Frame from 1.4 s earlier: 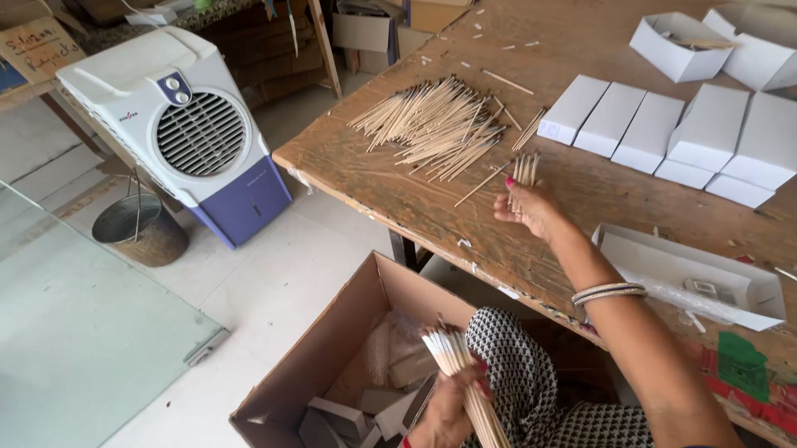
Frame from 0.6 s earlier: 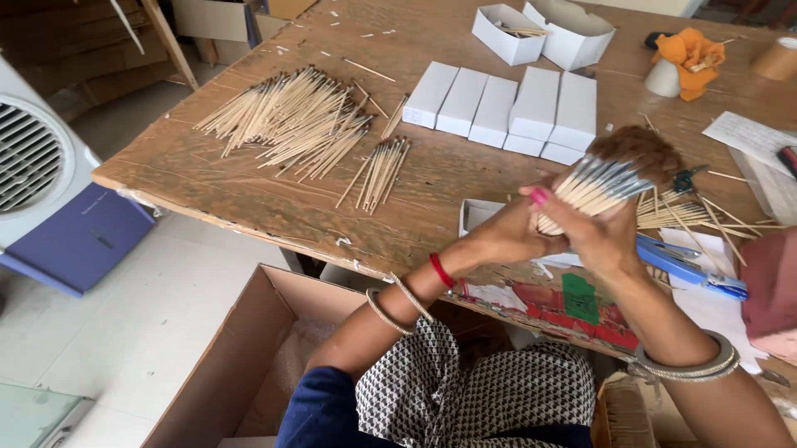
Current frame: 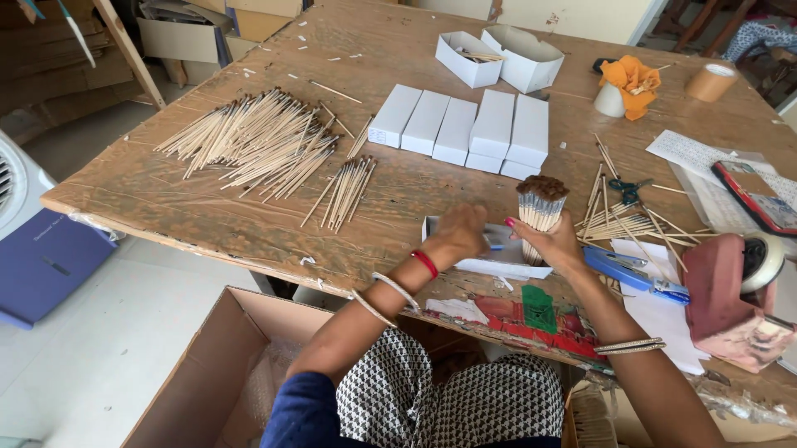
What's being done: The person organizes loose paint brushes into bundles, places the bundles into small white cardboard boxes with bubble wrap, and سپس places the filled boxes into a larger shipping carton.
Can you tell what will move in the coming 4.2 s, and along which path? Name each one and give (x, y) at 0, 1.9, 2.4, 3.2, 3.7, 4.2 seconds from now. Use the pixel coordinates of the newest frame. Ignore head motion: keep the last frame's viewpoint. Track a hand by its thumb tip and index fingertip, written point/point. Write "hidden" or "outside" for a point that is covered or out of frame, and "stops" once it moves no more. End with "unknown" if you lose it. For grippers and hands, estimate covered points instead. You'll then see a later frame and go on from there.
bundle of wooden paint brushes: (539, 218) (462, 257) stops
bundle of wooden paint brushes: (346, 192) (316, 171) (295, 153) (268, 185) (284, 105) (311, 173)
small blue staple box: (496, 236) (644, 317) stops
left hand: (483, 245)/(475, 224) (354, 203)/(321, 165) (312, 157)/(281, 141) (294, 170)/(289, 166) (282, 140)/(269, 125) (327, 163)/(312, 148)
right hand: (512, 224)/(516, 219) (543, 336)/(544, 329) unknown

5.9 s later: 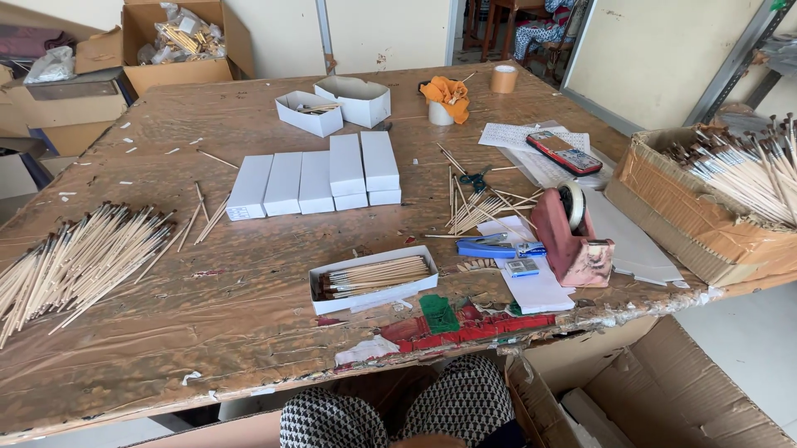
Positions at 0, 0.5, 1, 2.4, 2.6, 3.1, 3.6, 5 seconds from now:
bundle of wooden paint brushes: hidden hidden outside outside outside (471, 442) outside outside
left hand: (437, 435)/(440, 412) outside/(448, 436) outside outside/(421, 440) (409, 437)/(407, 426) outside outside/(420, 432) outside/(393, 444)

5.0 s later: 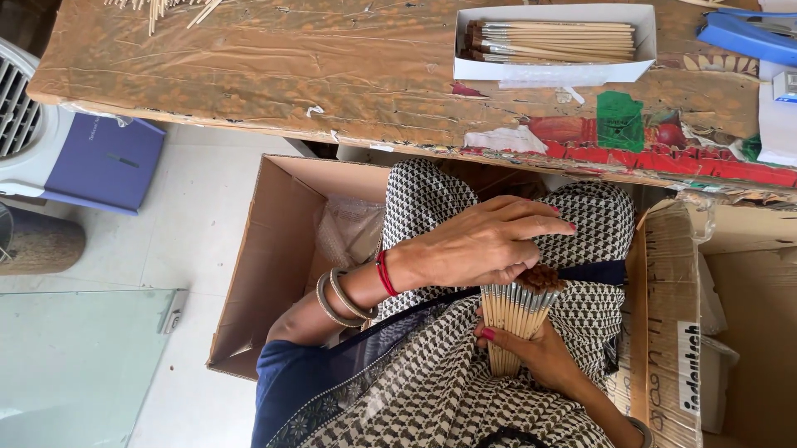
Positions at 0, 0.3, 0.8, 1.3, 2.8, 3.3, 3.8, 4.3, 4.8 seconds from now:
bundle of wooden paint brushes: (514, 319) (512, 319) (507, 322) (506, 323) hidden hidden (563, 283) (563, 288) (558, 287)
bundle of wooden paint brushes: hidden hidden hidden hidden hidden (509, 249) (512, 254) (501, 269) (475, 261)
left hand: (518, 271)/(506, 262) (516, 268)/(507, 260) (526, 269)/(544, 250) (528, 276)/(524, 270) unknown

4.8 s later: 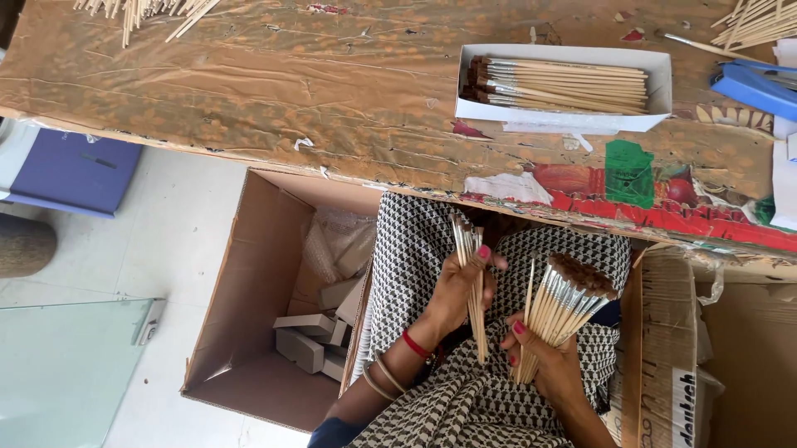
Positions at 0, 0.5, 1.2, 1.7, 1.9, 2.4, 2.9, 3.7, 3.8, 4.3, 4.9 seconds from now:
bundle of wooden paint brushes: (557, 314) (554, 312) (560, 312) (561, 311) (562, 313) (557, 309) (559, 310) (567, 315) (574, 313) (734, 274) outside
bundle of wooden paint brushes: (472, 284) (482, 295) (482, 291) (496, 286) (482, 290) (480, 283) (491, 289) (488, 291) (487, 290) (476, 293) (474, 289)
left hand: (489, 256)/(504, 272) (496, 261)/(497, 282) (512, 265)/(514, 269) (532, 281)/(531, 279) (506, 265)/(504, 281) (510, 261)/(503, 254) (524, 270)/(521, 263) (531, 278)/(526, 276) (531, 277)/(525, 275) (516, 268)/(506, 267) (510, 262)/(501, 257)
right hand: (520, 326)/(511, 321) (520, 328)/(515, 317) (523, 326)/(522, 315) (525, 324)/(518, 318) (529, 323)/(523, 315) (526, 323)/(517, 311) (527, 322)/(519, 313) (530, 325)/(514, 319) (536, 323)/(527, 314) (664, 258)/(685, 246) (734, 178)/(730, 164)

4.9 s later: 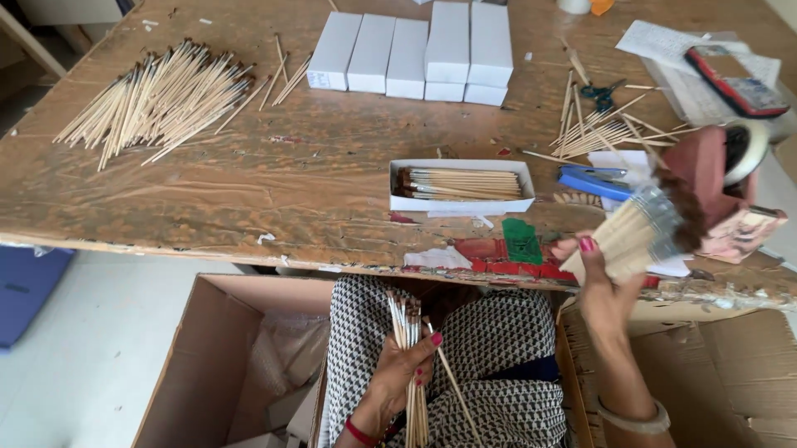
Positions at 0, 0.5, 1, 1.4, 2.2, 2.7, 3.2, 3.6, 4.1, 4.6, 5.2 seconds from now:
bundle of wooden paint brushes: (635, 233) (484, 368) (481, 366) (479, 366) (491, 372) (495, 372) (498, 378) stops
bundle of wooden paint brushes: (411, 367) (417, 363) (422, 370) (425, 367) (427, 365) (437, 366) (441, 372) stops
left hand: (438, 337)/(430, 334) (441, 337)/(426, 337) (445, 346)/(446, 352) (441, 338)/(436, 335) (445, 335)/(440, 332) (450, 347)/(441, 329) (464, 352)/(463, 336) (454, 348)/(443, 326) (460, 347)/(450, 333) (456, 341)/(452, 323) (470, 351)/(456, 336)
right hand: (570, 249)/(566, 240) (465, 395)/(457, 392) (460, 392)/(452, 389) (459, 394)/(452, 394) (470, 391)/(460, 390) (474, 394)/(465, 397) (475, 396)/(462, 415) (473, 396)/(461, 417) (477, 395)/(468, 432) (479, 391)/(472, 428) (479, 395)/(474, 441)

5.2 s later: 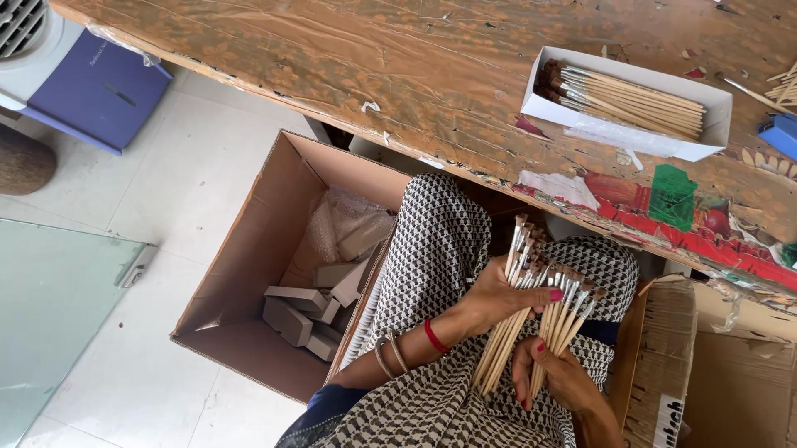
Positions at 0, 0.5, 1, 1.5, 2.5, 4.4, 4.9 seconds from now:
bundle of wooden paint brushes: (562, 329) (571, 302) (560, 298) (546, 311) (583, 310) outside outside
bundle of wooden paint brushes: (512, 305) (480, 319) (480, 324) (490, 290) (479, 295) (410, 238) (396, 92)
left hand: (552, 296)/(538, 276) (508, 313)/(505, 291) (509, 318)/(493, 291) (524, 286)/(518, 281) (510, 286)/(485, 268) (424, 227)/(414, 198) (441, 101)/(436, 87)
right hand: (542, 339)/(520, 377) (542, 321)/(525, 326) (545, 314)/(522, 318) (530, 326)/(507, 336) (552, 310)/(525, 320) unknown

